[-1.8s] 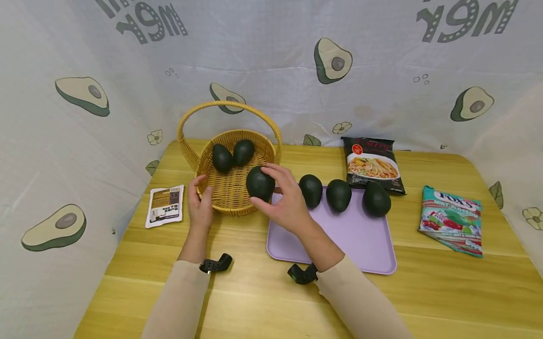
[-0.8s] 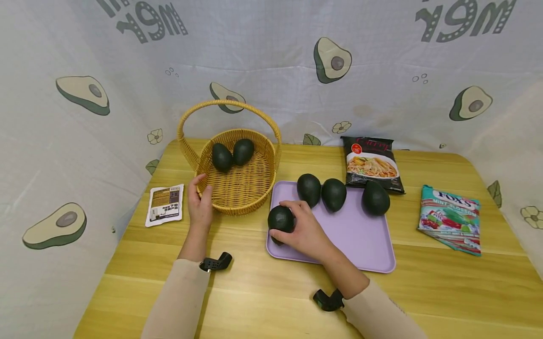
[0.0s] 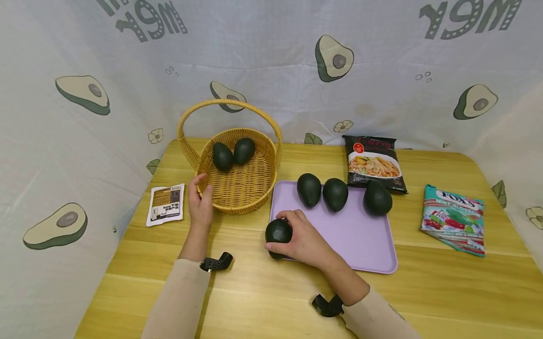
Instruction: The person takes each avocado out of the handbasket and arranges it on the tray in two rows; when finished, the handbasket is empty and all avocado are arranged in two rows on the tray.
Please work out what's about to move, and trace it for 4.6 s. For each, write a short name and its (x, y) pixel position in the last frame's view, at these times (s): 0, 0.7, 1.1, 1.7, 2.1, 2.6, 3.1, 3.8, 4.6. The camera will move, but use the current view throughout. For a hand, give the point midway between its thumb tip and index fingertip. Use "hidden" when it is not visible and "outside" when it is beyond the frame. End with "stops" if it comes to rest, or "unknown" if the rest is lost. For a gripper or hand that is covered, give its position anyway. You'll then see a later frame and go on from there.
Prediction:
dark green avocado: (309, 190) (309, 190) (309, 190) (309, 190) (306, 189) (288, 189) (286, 188) (286, 189) hidden
right hand: (280, 234) (284, 231) (285, 231) (310, 193) (314, 184) (295, 183) (291, 181) (294, 181) (266, 169)

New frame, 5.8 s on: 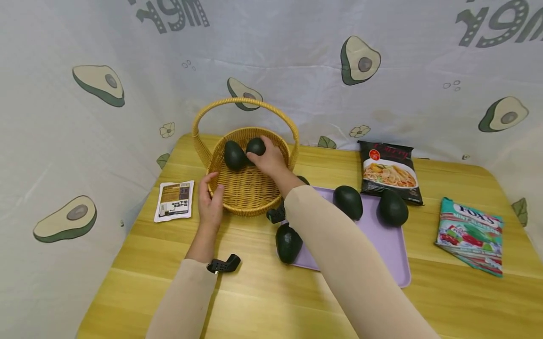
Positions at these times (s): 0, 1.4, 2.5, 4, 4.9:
dark green avocado: (256, 149) (251, 145) (302, 199) (347, 252) (347, 252)
right hand: (264, 142) (258, 139) (313, 194) (357, 243) (360, 243)

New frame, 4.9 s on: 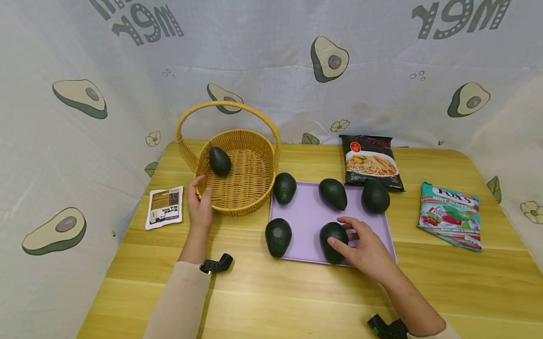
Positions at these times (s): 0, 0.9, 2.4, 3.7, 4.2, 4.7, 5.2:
right hand: (344, 231) (330, 211) (228, 158) (226, 159) (223, 162) (221, 162) (222, 152)

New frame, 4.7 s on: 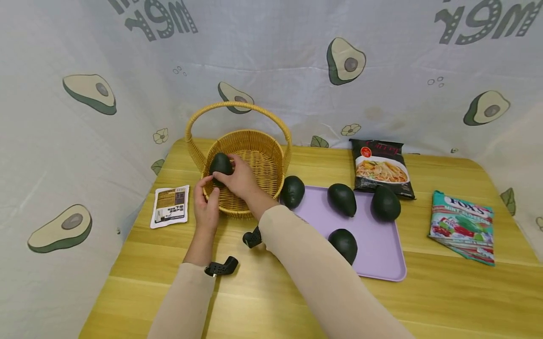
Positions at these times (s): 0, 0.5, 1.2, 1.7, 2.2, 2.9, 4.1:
dark green avocado: (221, 169) (222, 156) (234, 178) (271, 196) (320, 206) (387, 232) (397, 259)
right hand: (230, 163) (232, 153) (246, 174) (283, 192) (333, 200) (402, 222) (408, 247)

